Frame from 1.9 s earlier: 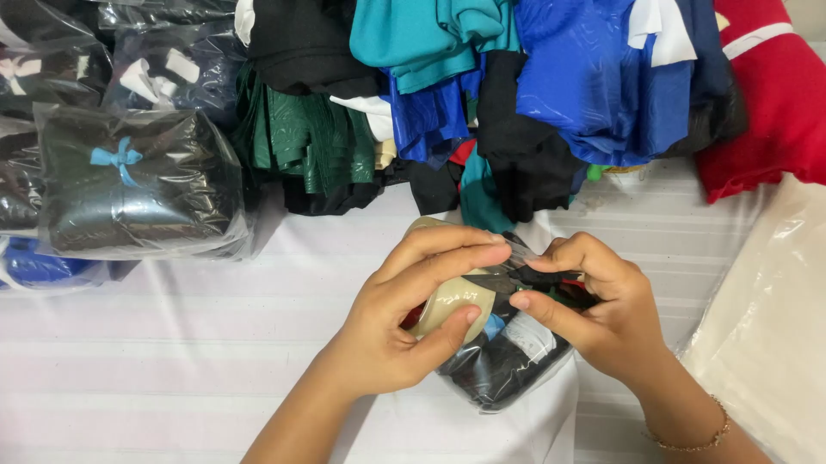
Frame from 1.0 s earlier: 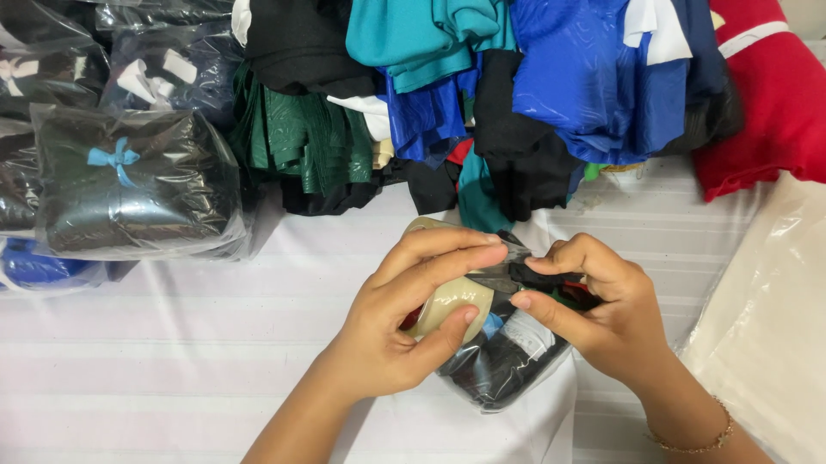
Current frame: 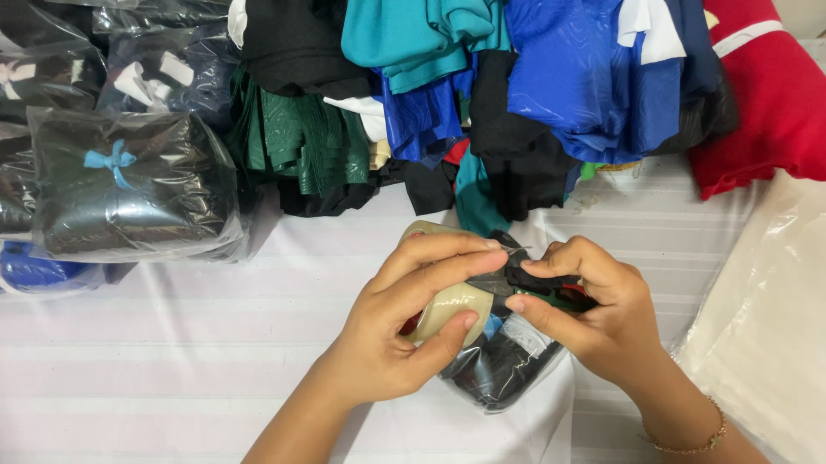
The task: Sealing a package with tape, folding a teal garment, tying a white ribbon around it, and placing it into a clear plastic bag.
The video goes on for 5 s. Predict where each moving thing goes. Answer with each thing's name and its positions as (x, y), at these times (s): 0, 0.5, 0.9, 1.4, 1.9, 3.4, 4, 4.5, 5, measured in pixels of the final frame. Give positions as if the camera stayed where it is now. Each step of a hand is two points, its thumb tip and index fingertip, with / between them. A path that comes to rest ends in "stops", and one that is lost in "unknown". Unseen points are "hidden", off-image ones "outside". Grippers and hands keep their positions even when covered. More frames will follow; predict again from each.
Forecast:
black thread snips: (532, 287) (532, 288) (534, 290) (534, 290) (533, 293) (535, 298) (537, 300) stops
left hand: (472, 308)/(496, 259) (467, 308)/(492, 258) (470, 311)/(494, 262) (469, 313)/(493, 261) (474, 313)/(496, 264) (478, 324)/(504, 273) stops
right hand: (514, 303)/(532, 281) (517, 304)/(538, 286) (516, 305)/(537, 287) (515, 307)/(538, 289) (511, 311)/(534, 288) (508, 315)/(530, 292) (510, 313)/(535, 298) stops

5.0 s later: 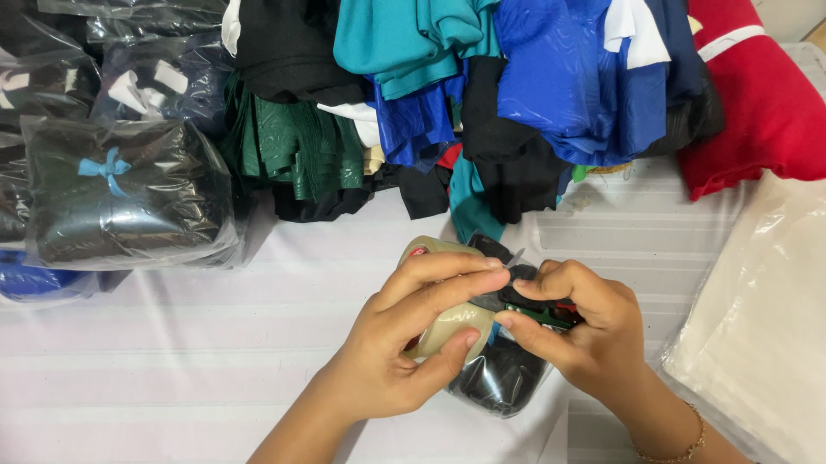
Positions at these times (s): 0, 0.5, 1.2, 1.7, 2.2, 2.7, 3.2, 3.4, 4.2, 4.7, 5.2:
roll of clear tape: (445, 303) (444, 304) (440, 305) (439, 306) (432, 308) (428, 309) (437, 291) (434, 290) (370, 252) (318, 249) (319, 258)
black thread snips: (530, 305) (527, 308) (524, 311) (525, 310) (563, 246) (578, 246) (561, 240) stops
bagged black garment with blue ribbon and white label: (502, 347) (502, 347) (502, 347) (502, 347) (502, 347) (502, 347) (502, 347) (502, 347) (502, 347) (502, 347) (490, 329)
strip of clear tape: hidden hidden hidden hidden (485, 259) (487, 258) (507, 290) (508, 295) (526, 269) (591, 136) (587, 130)
left hand: (474, 328)/(496, 278) (472, 326)/(492, 275) (470, 329)/(492, 275) (469, 329)/(487, 272) (457, 325)/(454, 258) (458, 332)/(409, 244) (476, 336)/(475, 279) (476, 335)/(483, 288) (407, 298)/(483, 253) (346, 276)/(400, 212) (483, 317)/(459, 239)
right hand: (501, 320)/(530, 303) (501, 323)/(529, 302) (498, 325)/(527, 304) (502, 321)/(527, 310) (560, 259)/(579, 221) (577, 256)/(588, 248) (531, 287)/(510, 279) (526, 299)/(512, 289) (553, 278)/(562, 280) (530, 320)/(586, 168) (517, 361)/(587, 179)

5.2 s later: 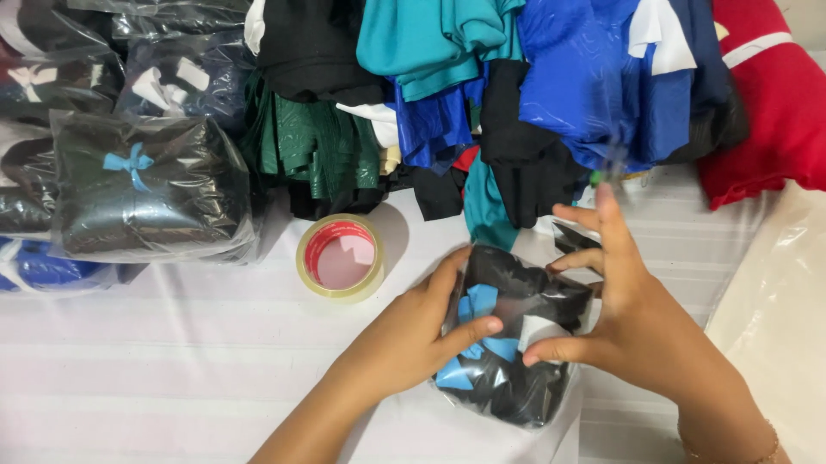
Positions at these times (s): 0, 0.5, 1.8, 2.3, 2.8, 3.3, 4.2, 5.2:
bagged black garment with blue ribbon and white label: (512, 335) (520, 284) (504, 317) (500, 308) (474, 311) (473, 306) (503, 298) (507, 294)
strip of clear tape: (609, 135) (750, 196) (519, 341) (502, 341) (506, 343) (508, 339) (525, 315) (515, 313)
left hand: (497, 321)/(474, 242) (476, 307)/(481, 230) (500, 335)/(505, 259) (462, 342)/(510, 270) (452, 340)/(507, 270) (461, 334)/(504, 270) (512, 360)/(468, 261) (520, 358)/(483, 299)
right hand: (530, 367)/(607, 185) (550, 326)/(722, 231) (562, 332)/(542, 338) (550, 333)/(530, 345) (558, 331)/(545, 353) (564, 320)/(546, 352) (560, 322)/(564, 335) (548, 312)/(542, 327)

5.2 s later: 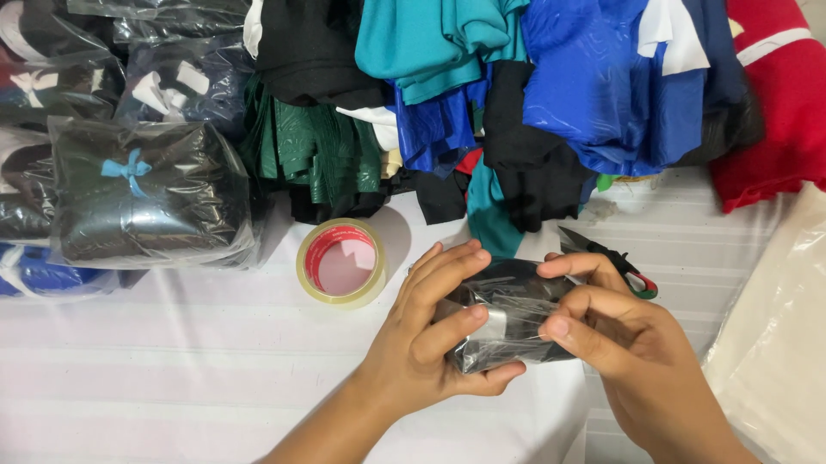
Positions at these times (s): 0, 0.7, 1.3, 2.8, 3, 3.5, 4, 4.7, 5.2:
bagged black garment with blue ribbon and white label: (508, 316) (508, 315) (501, 315) (503, 317) (503, 319) (504, 323) (507, 323) (516, 331) (513, 329)
left hand: (524, 372)/(485, 313) (526, 371)/(499, 338) (529, 371)/(517, 357) (533, 378)/(519, 359) (530, 378)/(518, 350) (527, 381)/(508, 348) (518, 376)/(483, 321) (525, 382)/(525, 325) (534, 389)/(515, 319)
right hand: (554, 323)/(548, 338) (549, 324)/(547, 341) (546, 326)/(551, 342) (555, 322)/(570, 344) (552, 325)/(559, 336) (550, 319)/(568, 326) (559, 309)/(527, 276) (535, 353)/(534, 347) (542, 345)/(537, 346)

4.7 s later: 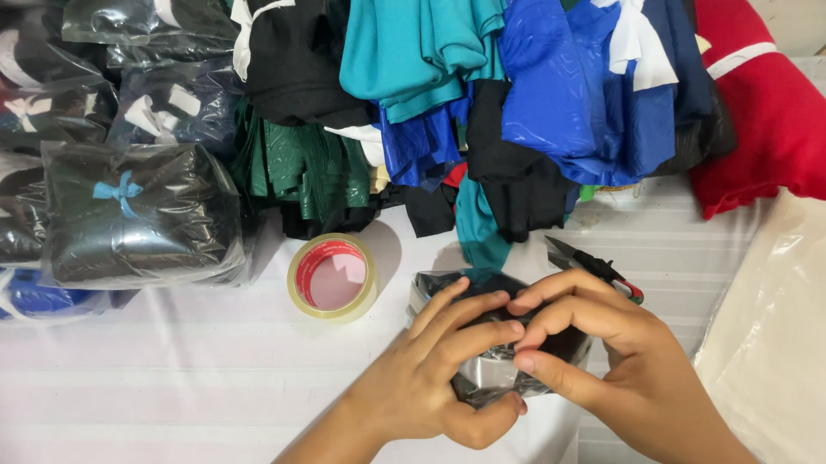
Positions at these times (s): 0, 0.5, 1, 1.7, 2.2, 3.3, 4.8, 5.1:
bagged black garment with blue ribbon and white label: (501, 338) (498, 336) (498, 337) (502, 336) (505, 339) (507, 336) (497, 327) (491, 320)
left hand: (513, 388)/(509, 332) (521, 395)/(499, 326) (515, 399)/(493, 324) (514, 395)/(498, 327) (523, 389)/(513, 363) (516, 395)/(496, 396) (496, 379)/(458, 354) (479, 370)/(447, 312)
right hand: (520, 358)/(519, 353) (525, 350)/(521, 351) (529, 352)/(533, 352) (530, 345)/(532, 345) (519, 338)/(517, 342) (561, 292)/(536, 233) (553, 338)/(524, 276) (475, 416)/(454, 337)

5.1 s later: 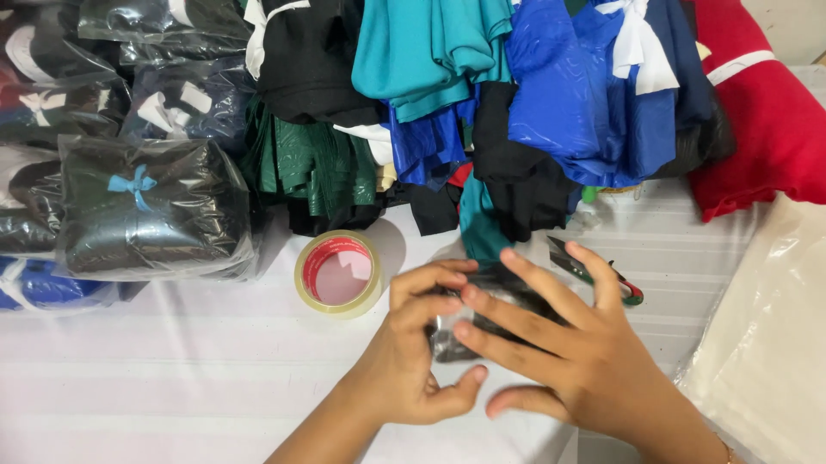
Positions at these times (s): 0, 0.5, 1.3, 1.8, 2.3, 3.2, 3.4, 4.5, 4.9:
bagged black garment with blue ribbon and white label: (497, 316) (484, 312) (521, 255) (497, 306) (488, 319) (494, 319) (496, 318) (375, 383) (319, 374)
left hand: (485, 364)/(456, 307) (444, 331)/(450, 296) (398, 285)/(390, 239) (424, 298)/(427, 235) (404, 299)/(422, 254) (441, 302)/(443, 263) (445, 301)/(444, 259) (446, 380)/(455, 374) (400, 428)/(418, 401)
right hand: (480, 410)/(461, 332) (464, 361)/(471, 292) (578, 274)/(618, 200) (599, 302)/(581, 225) (582, 299)/(552, 265) (545, 289)/(540, 262) (547, 283)/(540, 257) (545, 254)/(509, 269) (525, 269)/(505, 286)

